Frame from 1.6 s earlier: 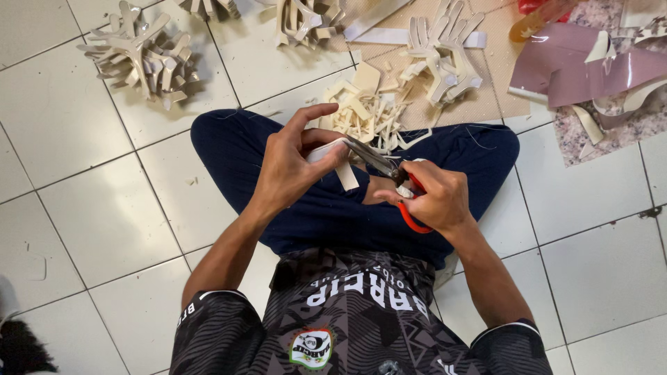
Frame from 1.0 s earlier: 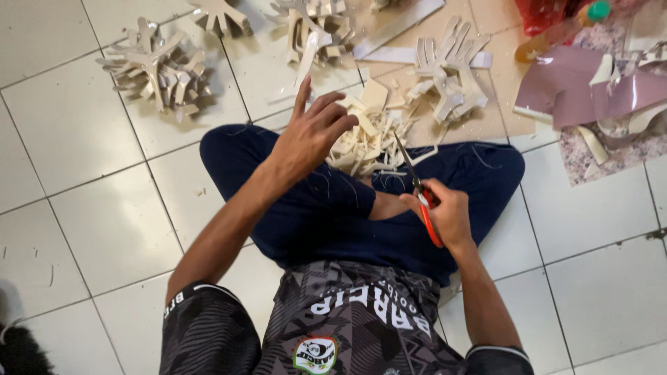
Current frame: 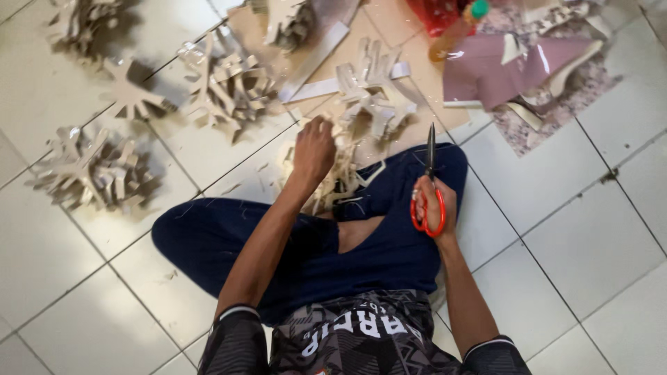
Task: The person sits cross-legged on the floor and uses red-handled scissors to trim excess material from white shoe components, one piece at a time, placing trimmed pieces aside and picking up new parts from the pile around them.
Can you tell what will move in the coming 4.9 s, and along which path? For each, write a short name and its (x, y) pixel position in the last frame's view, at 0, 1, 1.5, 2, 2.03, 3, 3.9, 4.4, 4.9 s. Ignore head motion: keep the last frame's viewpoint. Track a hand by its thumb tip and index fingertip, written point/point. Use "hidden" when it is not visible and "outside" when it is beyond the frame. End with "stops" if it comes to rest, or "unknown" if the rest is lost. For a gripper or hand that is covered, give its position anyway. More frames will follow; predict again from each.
red-handled scissors: (429, 185) (404, 187) (374, 210) (379, 214) (380, 215) (375, 208) (399, 178) (378, 187) (401, 190)
white branched sandal upper: (369, 96) (362, 104) (329, 160) (334, 172) (334, 172) (310, 150) (353, 159) (342, 164) (315, 147)
left hand: (331, 136)/(330, 118) (358, 101)/(354, 98) (337, 151)/(328, 140) (343, 169)/(338, 158) (343, 169)/(338, 158) (315, 167)/(307, 165) (341, 199)/(342, 193) (345, 184)/(342, 179) (315, 166)/(311, 164)
right hand: (426, 177)/(417, 190) (402, 187)/(389, 191) (389, 211)/(359, 220) (396, 215)/(365, 224) (395, 214)/(367, 222) (357, 220)/(379, 193) (375, 200)/(377, 178) (355, 192)/(367, 177) (382, 201)/(386, 183)

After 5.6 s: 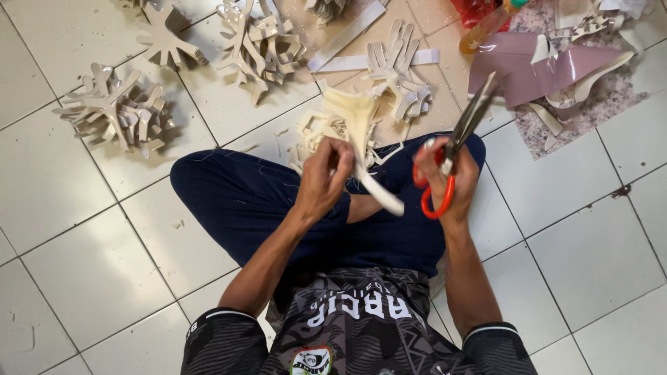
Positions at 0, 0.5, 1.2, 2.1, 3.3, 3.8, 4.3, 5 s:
red-handled scissors: (451, 151) (410, 163) (403, 167) (384, 201) (392, 161) (372, 194) (366, 190) (376, 189)
white branched sandal upper: (359, 141) (369, 159) (365, 154) (349, 175) (316, 132) (295, 135) (311, 149) (296, 131)
left hand: (348, 153)/(347, 156) (353, 159)/(350, 136) (362, 158)/(356, 146) (341, 144)/(337, 139) (340, 140)/(336, 122) (325, 137)/(314, 109) (330, 143)/(328, 132) (314, 145)/(325, 129)
right hand: (418, 158)/(426, 152) (373, 160)/(396, 150) (368, 168)/(387, 158) (392, 205)/(372, 212) (360, 168)/(376, 151) (372, 194)/(358, 205) (366, 197)/(348, 193) (382, 195)/(366, 200)

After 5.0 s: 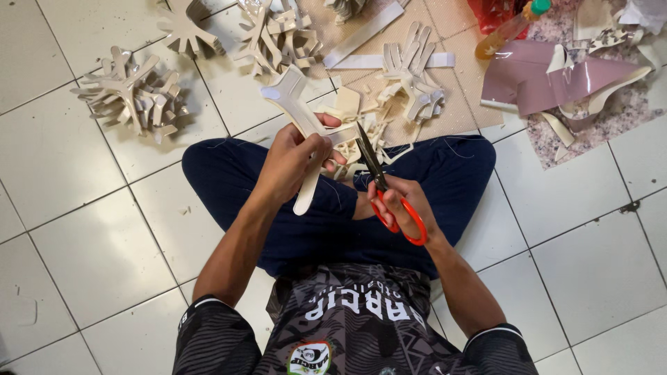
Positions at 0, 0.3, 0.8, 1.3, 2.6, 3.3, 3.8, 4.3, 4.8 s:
red-handled scissors: (382, 187) (393, 180) (376, 196) (372, 200) (380, 214) (379, 194) (378, 192) (381, 190) (380, 197)
white branched sandal upper: (307, 125) (309, 107) (331, 114) (337, 113) (346, 157) (372, 160) (359, 160) (320, 174) (324, 139)
left hand: (324, 139)/(336, 125) (325, 129)/(320, 120) (326, 141)/(317, 129) (323, 142)/(328, 110) (328, 131)/(325, 112) (350, 146)/(342, 146) (334, 139)/(337, 132) (323, 137)/(313, 136) (328, 145)/(326, 134)
right hand: (389, 193)/(372, 198) (385, 187)/(381, 196) (369, 205)/(364, 204) (372, 208)/(363, 211) (372, 198)/(365, 213) (379, 187)/(359, 191) (377, 191)/(358, 190) (381, 196)/(372, 201) (375, 207)/(370, 204)

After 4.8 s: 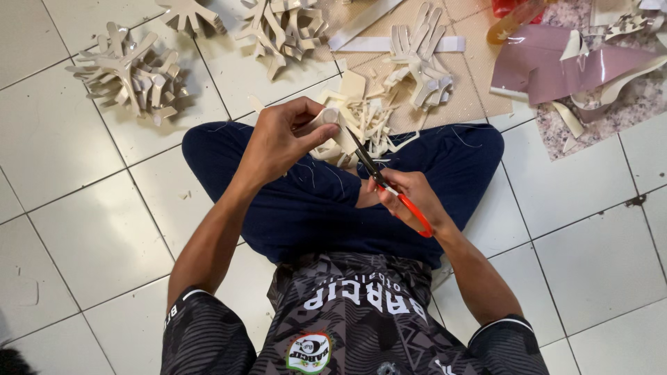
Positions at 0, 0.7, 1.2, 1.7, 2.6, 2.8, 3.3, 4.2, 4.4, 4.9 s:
red-handled scissors: (384, 185) (384, 193) (384, 190) (412, 179) (450, 180) (437, 174) (408, 172) (416, 159) (397, 167) (396, 166)
white branched sandal upper: (328, 125) (341, 146) (345, 148) outside (263, 11) stops
white branched sandal upper: (420, 56) (420, 56) (420, 56) (420, 56) (420, 56) (415, 63) (378, 108) (366, 92) (356, 99) (357, 104)
left hand: (333, 131)/(331, 120) (342, 138)/(335, 136) (349, 140)/(343, 137) (305, 44)/(317, 41) (413, 80)/(418, 80) (404, 82)/(418, 69) (383, 109)/(382, 99) (354, 113)/(353, 109) (354, 113)/(349, 115) (360, 124)/(358, 121)
right hand: (379, 196)/(373, 193) (385, 194)/(370, 202) (383, 189)/(376, 203) (414, 170)/(399, 187) (443, 171)/(433, 177) (432, 165)/(420, 174) (430, 165)/(390, 182) (392, 161)/(422, 142) (374, 175)/(401, 157) (373, 178)/(402, 159)

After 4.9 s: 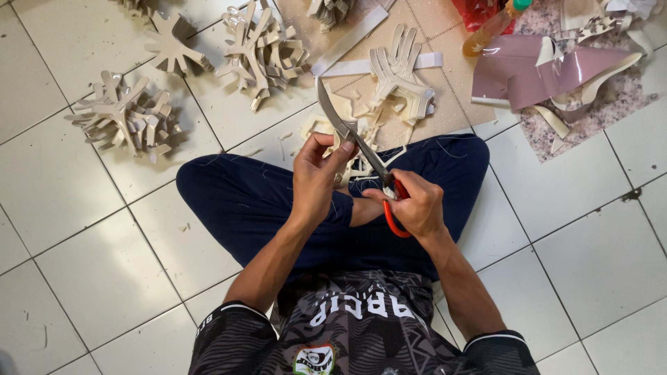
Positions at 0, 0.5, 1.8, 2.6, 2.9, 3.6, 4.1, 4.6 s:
red-handled scissors: (386, 182) (386, 193) (378, 204) (410, 161) (406, 159) (392, 183) (393, 206) (399, 179)
white branched sandal upper: (341, 127) (342, 133) (329, 132) (378, 194) (372, 179) (357, 184) (364, 194) (364, 180)
left hand: (346, 146)/(344, 143) (343, 149)/(343, 148) (324, 141)/(324, 127) (374, 184)/(369, 179) (372, 154)/(363, 147) (347, 147)/(343, 144) (341, 151)/(338, 143) (341, 154)/(335, 148)
right hand: (365, 195)/(392, 175) (367, 200)/(385, 186) (387, 202)/(369, 214) (380, 165)/(394, 155) (377, 162)/(391, 152) (370, 183)/(377, 171) (407, 205)/(383, 221) (368, 192)/(379, 179)

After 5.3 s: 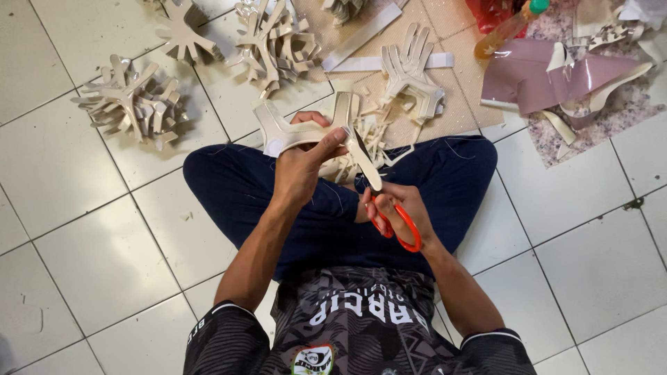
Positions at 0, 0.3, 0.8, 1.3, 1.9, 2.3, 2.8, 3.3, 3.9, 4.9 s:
red-handled scissors: (382, 200) (386, 201) (384, 196) (386, 197) (409, 176) (371, 195) (375, 192) (374, 196) (380, 197) (377, 203)
white branched sandal upper: (313, 133) (312, 138) (339, 155) (312, 138) (317, 131) (314, 135) (321, 141) (324, 144) (312, 100) (348, 124)
left hand: (337, 133)/(325, 123) (339, 138)/(329, 129) (357, 151)/(354, 136) (330, 142)/(340, 125) (336, 136)/(343, 135) (328, 126)/(332, 122) (335, 135)/(338, 127) (336, 136)/(341, 132) (315, 134)/(308, 106) (335, 156)/(339, 117)
right hand: (382, 197)/(367, 202) (385, 198)/(374, 210) (380, 193)/(361, 193) (394, 202)/(374, 204) (392, 179)/(390, 177) (362, 203)/(360, 200) (368, 200)/(362, 204) (369, 206)/(359, 206) (377, 202)/(369, 201) (377, 209)/(361, 209)

